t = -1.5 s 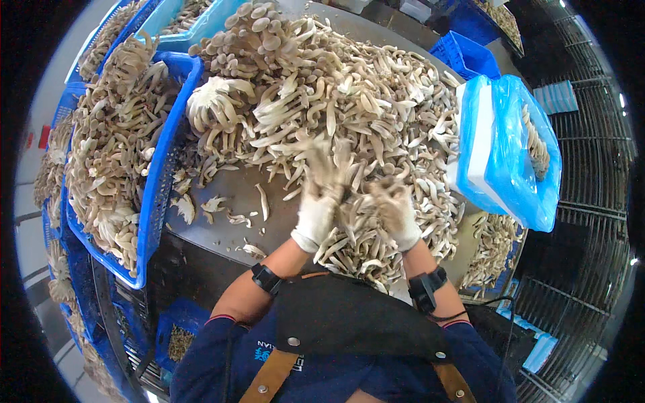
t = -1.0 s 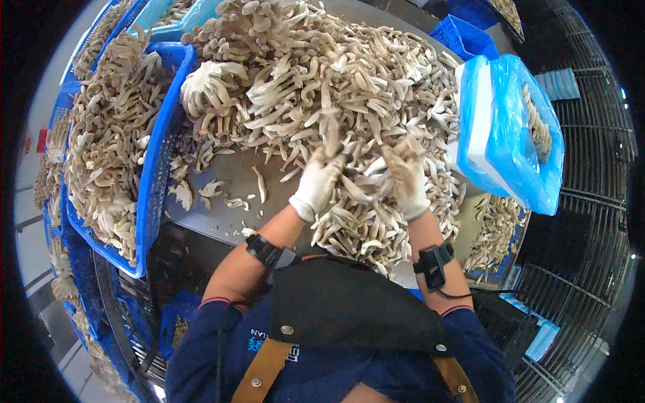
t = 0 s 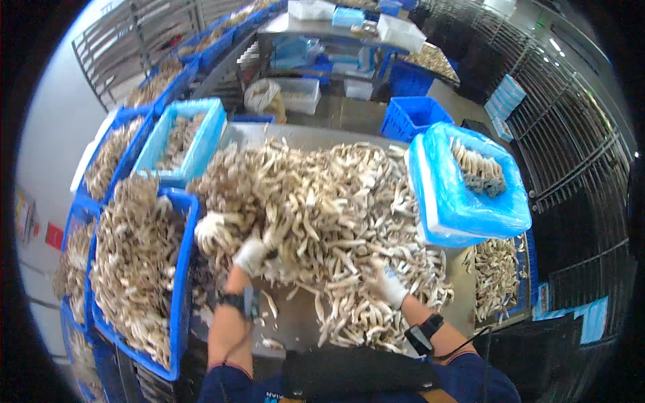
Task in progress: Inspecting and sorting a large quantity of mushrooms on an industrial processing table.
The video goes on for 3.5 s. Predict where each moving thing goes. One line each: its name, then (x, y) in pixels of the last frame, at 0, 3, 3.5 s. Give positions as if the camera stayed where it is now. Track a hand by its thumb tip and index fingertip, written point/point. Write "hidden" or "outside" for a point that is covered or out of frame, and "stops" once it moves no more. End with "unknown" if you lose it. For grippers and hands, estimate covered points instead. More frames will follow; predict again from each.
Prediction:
pile of loose mushrooms: (348, 277) (360, 292) (362, 297)
left hand: (293, 252)/(286, 225) (328, 292)/(328, 270) (356, 292)/(348, 271)
right hand: (365, 275)/(361, 260) (383, 273)/(384, 256) (377, 288)/(370, 284)

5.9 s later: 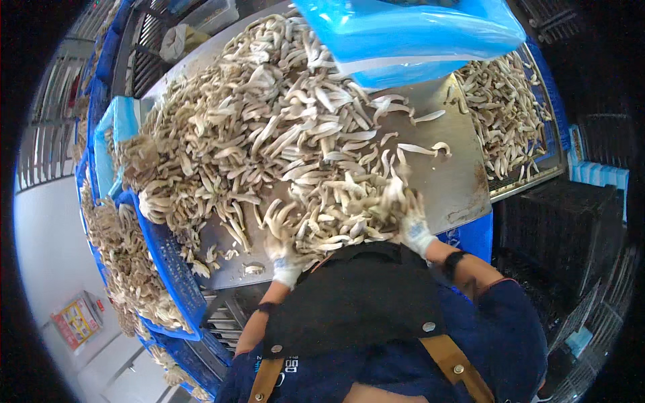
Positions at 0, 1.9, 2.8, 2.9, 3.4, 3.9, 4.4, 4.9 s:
pile of loose mushrooms: (341, 207) (312, 182) (316, 188) (317, 184) (332, 147) (332, 147) (322, 189) (303, 163)
handful of mushrooms: hidden hidden hidden hidden (372, 163) (513, 102) hidden hidden
left hand: (294, 226)/(282, 211) (293, 182)/(280, 161) (261, 201)/(247, 178) (282, 183)/(261, 159) (374, 160)/(356, 129) (501, 122)/(499, 88) (309, 218)/(294, 191) (281, 148)/(257, 141)
right hand: (389, 230)/(391, 191) (306, 155)/(303, 133) (371, 145)/(378, 122) (330, 159)/(343, 125) (377, 171)/(380, 131) (534, 99)/(534, 93) (346, 205)/(336, 165) (286, 117)/(293, 90)

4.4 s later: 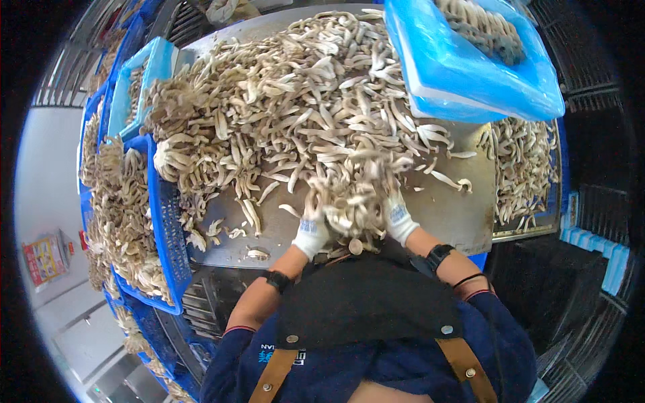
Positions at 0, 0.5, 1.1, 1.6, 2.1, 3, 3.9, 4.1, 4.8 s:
pile of loose mushrooms: (353, 191) (337, 161) (319, 171) (344, 172) (328, 185) (346, 180) (353, 205) (354, 207) (359, 179)
left hand: (328, 216)/(324, 186) (322, 141)/(296, 126) (252, 139)/(267, 136) (323, 170)/(316, 146) (291, 126)/(269, 115) (329, 213)/(325, 188) (285, 232)/(274, 204) (305, 219)/(286, 199) (333, 132)/(328, 118)
right hand: (367, 212)/(372, 173) (333, 113)/(346, 90) (279, 103)/(287, 73) (363, 153)/(353, 125) (285, 115)/(287, 88) (341, 187)/(326, 163) (423, 249)/(434, 199) (398, 231)/(407, 202) (408, 132)/(405, 119)

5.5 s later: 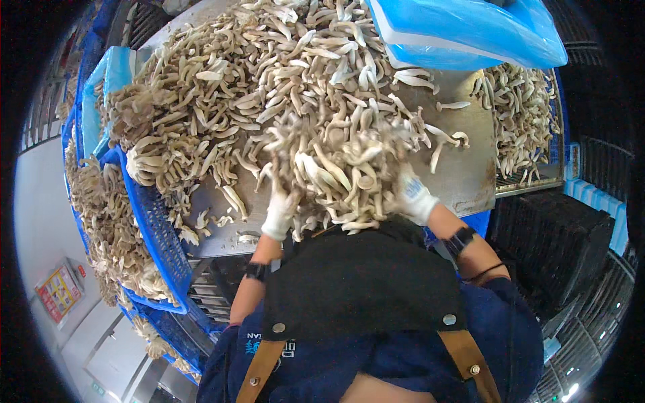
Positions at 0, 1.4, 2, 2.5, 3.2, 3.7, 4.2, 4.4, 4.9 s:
pile of loose mushrooms: (341, 171) (346, 162) (339, 129) (346, 129) (331, 130) (336, 130) (327, 127) (323, 130) (342, 113)
left hand: (301, 183)/(279, 154) (305, 219)/(285, 199) (314, 114)/(270, 77) (345, 136)/(347, 121) (290, 123)/(285, 110) (325, 154)/(317, 131) (257, 134)/(253, 122) (204, 182)/(182, 178) (315, 72)/(321, 43)
right hand: (380, 199)/(389, 143) (410, 221)/(412, 190) (381, 100)/(382, 79) (368, 135)/(357, 113) (367, 134)/(371, 112) (365, 135)/(366, 113) (349, 84)/(356, 66) (327, 151)/(324, 118) (354, 33)/(367, 25)

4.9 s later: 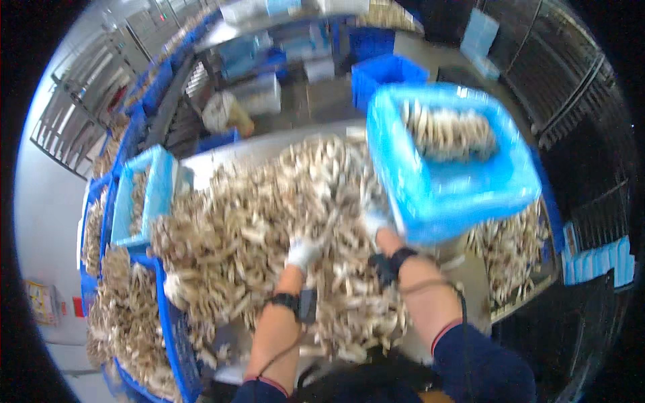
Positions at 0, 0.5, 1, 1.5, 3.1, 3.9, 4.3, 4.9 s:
pile of loose mushrooms: (343, 277) (340, 286) (348, 283) (350, 326) (369, 316) (359, 316) (343, 300) (347, 312)
left hand: (320, 246)/(325, 220) (329, 308)/(319, 282) (323, 295)/(317, 274) (304, 355)/(288, 336) (347, 364)/(349, 339) (364, 335)/(368, 303) (334, 244)/(325, 220) (326, 355)/(327, 342)
right hand: (351, 209)/(360, 199) (361, 298)/(354, 286) (378, 278)/(376, 264) (412, 320)/(404, 300) (400, 353)/(401, 326) (372, 329)/(369, 304) (346, 233)/(356, 212) (373, 346)/(368, 329)

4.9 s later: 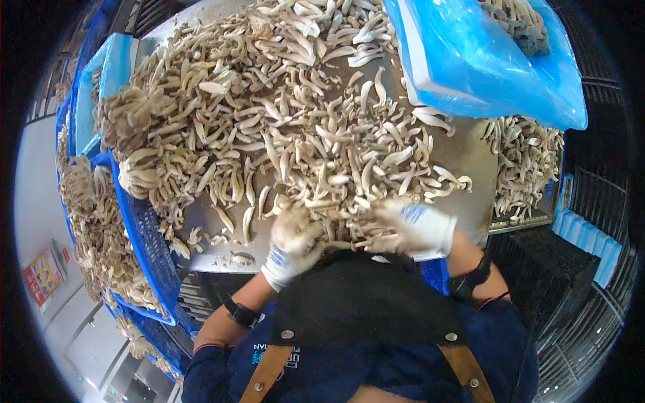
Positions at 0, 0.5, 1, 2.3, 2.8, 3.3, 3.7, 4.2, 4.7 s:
pile of loose mushrooms: (348, 181) (340, 187) (348, 192) (348, 192) (348, 192) (348, 192) (365, 167) (369, 169) (360, 173)
handful of mushrooms: hidden hidden hidden (362, 229) (541, 165) hidden hidden hidden hidden
left hand: (314, 233)/(317, 216) (309, 170)/(296, 149) (280, 182)/(266, 164) (364, 220)/(350, 178) (511, 129)/(525, 127) (306, 254)/(278, 215) (344, 202)/(325, 155) (343, 181)/(340, 123) (332, 215)/(346, 192)
right hand: (373, 235)/(370, 209) (337, 185)/(344, 161) (435, 227)/(438, 207) (361, 248)/(368, 198) (556, 159)/(543, 141) (418, 249)/(425, 222) (363, 193)/(368, 164) (418, 128)/(430, 107) (429, 180)/(446, 157)

